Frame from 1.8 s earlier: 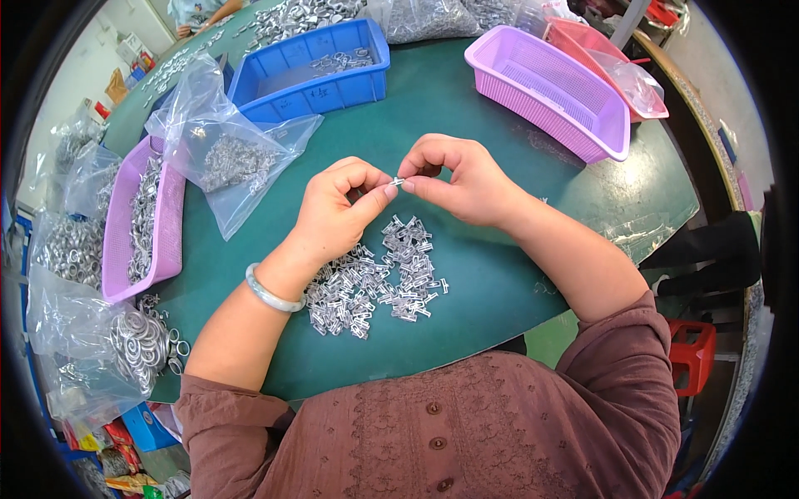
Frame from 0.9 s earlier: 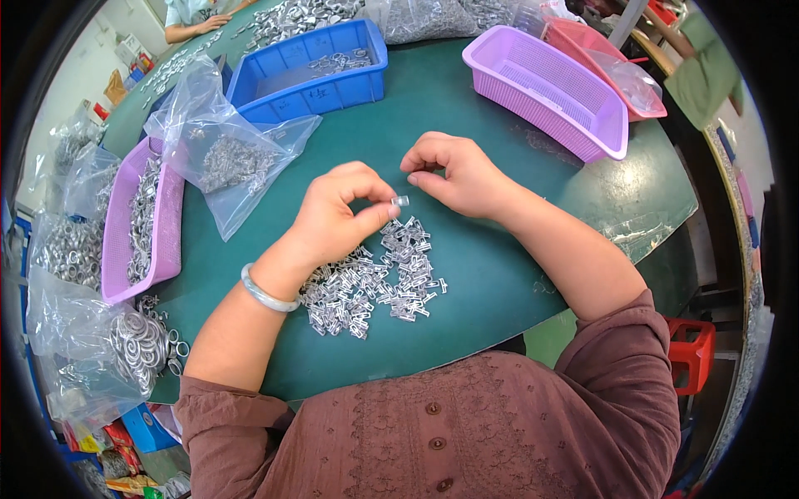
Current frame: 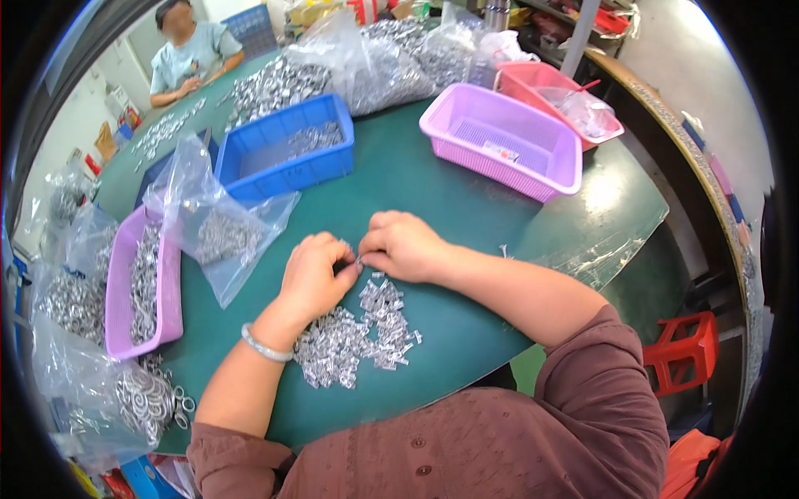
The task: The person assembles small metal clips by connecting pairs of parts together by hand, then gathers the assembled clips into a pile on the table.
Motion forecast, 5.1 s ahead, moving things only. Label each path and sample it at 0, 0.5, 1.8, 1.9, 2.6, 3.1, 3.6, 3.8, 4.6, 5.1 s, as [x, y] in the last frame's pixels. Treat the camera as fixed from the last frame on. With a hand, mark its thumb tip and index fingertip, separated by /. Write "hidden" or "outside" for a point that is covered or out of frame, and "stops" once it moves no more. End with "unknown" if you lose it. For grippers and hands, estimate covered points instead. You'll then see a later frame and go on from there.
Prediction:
small silver metal clip: hidden hidden hidden hidden [343, 248] hidden hidden hidden [360, 231] [373, 230]
left hand: [352, 266]/[347, 263] [352, 262]/[349, 256] [358, 262]/[360, 257] [357, 259]/[359, 255] [300, 156]/[290, 145] [357, 248]/[356, 240] [350, 235]/[357, 224] [350, 233]/[356, 220] [369, 235]/[373, 217] [370, 234]/[375, 228]
right hand: [366, 259]/[364, 254] [366, 260]/[363, 255] [374, 250]/[364, 244] [373, 248]/[362, 243] [384, 250]/[376, 243] [384, 250]/[376, 243] [383, 252]/[376, 244] [384, 251]/[377, 245] [376, 246]/[370, 235] [379, 237]/[383, 233]

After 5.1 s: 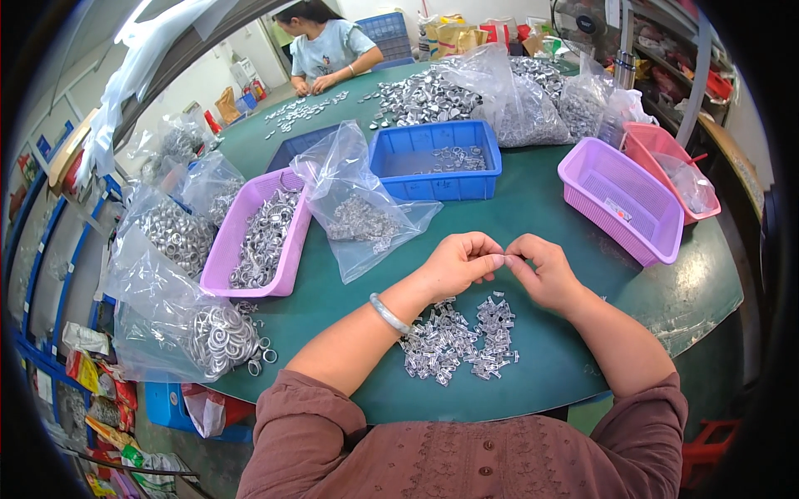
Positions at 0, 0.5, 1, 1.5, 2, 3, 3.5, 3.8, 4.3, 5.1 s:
left hand: [500, 257]/[504, 254] [495, 256]/[497, 259] [490, 248]/[492, 261] [487, 249]/[490, 262] [489, 254]/[491, 262] [480, 291]/[483, 286] [472, 265]/[471, 257] [490, 260]/[490, 263] [486, 253]/[487, 271] [490, 259]/[490, 265]

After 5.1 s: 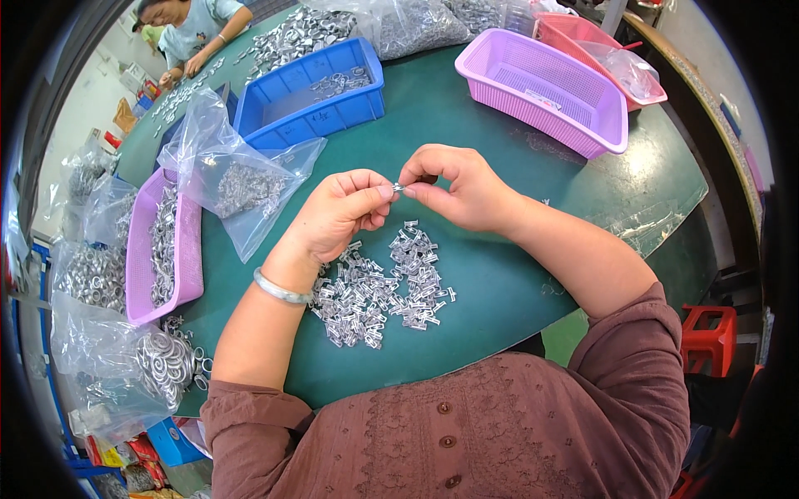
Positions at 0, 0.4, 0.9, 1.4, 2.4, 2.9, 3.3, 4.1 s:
larger pile of metal clips: [352, 297] [352, 297] [352, 297] [359, 293] [371, 278] [353, 290] stops
smaller pile of metal clips: [417, 278] [417, 278] [419, 281] [414, 289] [410, 272] [402, 272] [401, 268] [418, 279]
clear plastic bag of clips: [241, 175] [241, 175] [241, 175] [241, 175] [241, 175] [241, 175] [248, 178] [254, 192]
left hand: [388, 186]/[391, 193] [392, 189]/[395, 192] [350, 225]/[347, 196] [374, 340]/[339, 242] [382, 285]/[368, 230] [209, 135]/[171, 121] [227, 174]/[223, 158] [288, 252]/[301, 220]
right hand: [409, 189]/[409, 184] [410, 188]/[410, 183] [418, 255]/[389, 210] [427, 312]/[375, 248] [401, 282]/[379, 252] [400, 284]/[385, 257] [399, 277]/[389, 257] [252, 167]/[259, 129]

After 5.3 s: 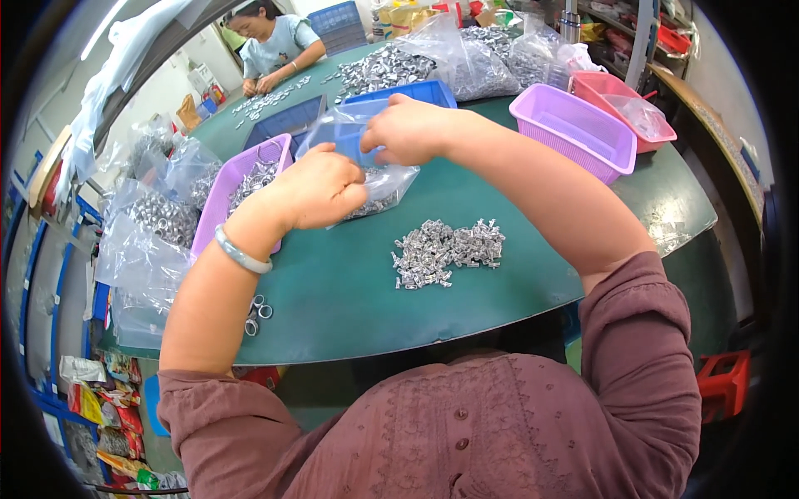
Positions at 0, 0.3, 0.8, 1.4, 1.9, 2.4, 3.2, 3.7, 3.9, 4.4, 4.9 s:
larger pile of metal clips: [423, 254] [423, 254] [423, 254] [418, 278] [440, 306] [440, 323] [437, 325] [445, 343] [451, 341] [447, 341] [442, 347]
left hand: [362, 189]/[353, 192] [366, 206]/[355, 157] [358, 272]/[368, 269] [439, 319]/[479, 325] [439, 309]/[483, 308] [426, 310]/[466, 302] [432, 313]/[467, 304] [430, 319]/[462, 310] [436, 313]/[473, 306] [433, 314]/[470, 306] [433, 316]/[470, 314]
right hand: [387, 162]/[366, 154] [404, 196]/[358, 152] [420, 216]/[415, 201] [413, 307]/[400, 278] [441, 337]/[421, 298] [449, 350]/[425, 320] [445, 349]/[423, 332] [447, 360]/[425, 343] [443, 326]/[426, 308] [437, 306]/[420, 309] [435, 317]/[421, 324]

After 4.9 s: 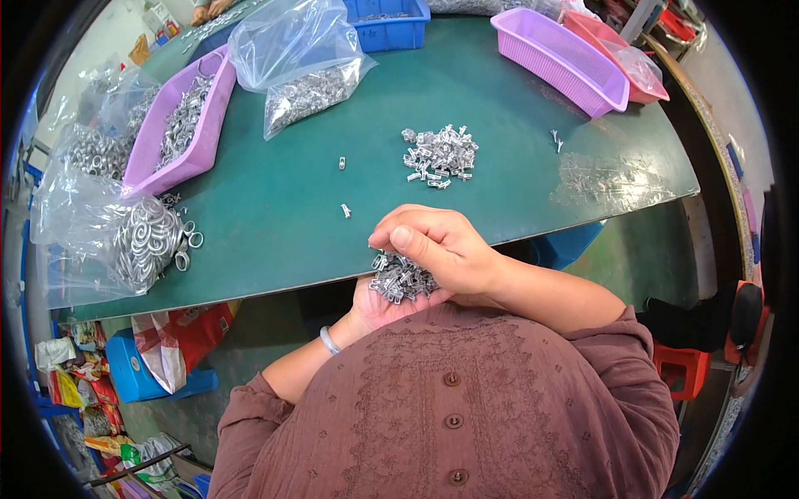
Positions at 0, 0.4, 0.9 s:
left hand: [389, 238]/[434, 237] [383, 252]/[411, 245] [390, 249]/[425, 249]
right hand: [394, 236]/[375, 246] [387, 286]/[369, 264] [397, 269]/[380, 261]

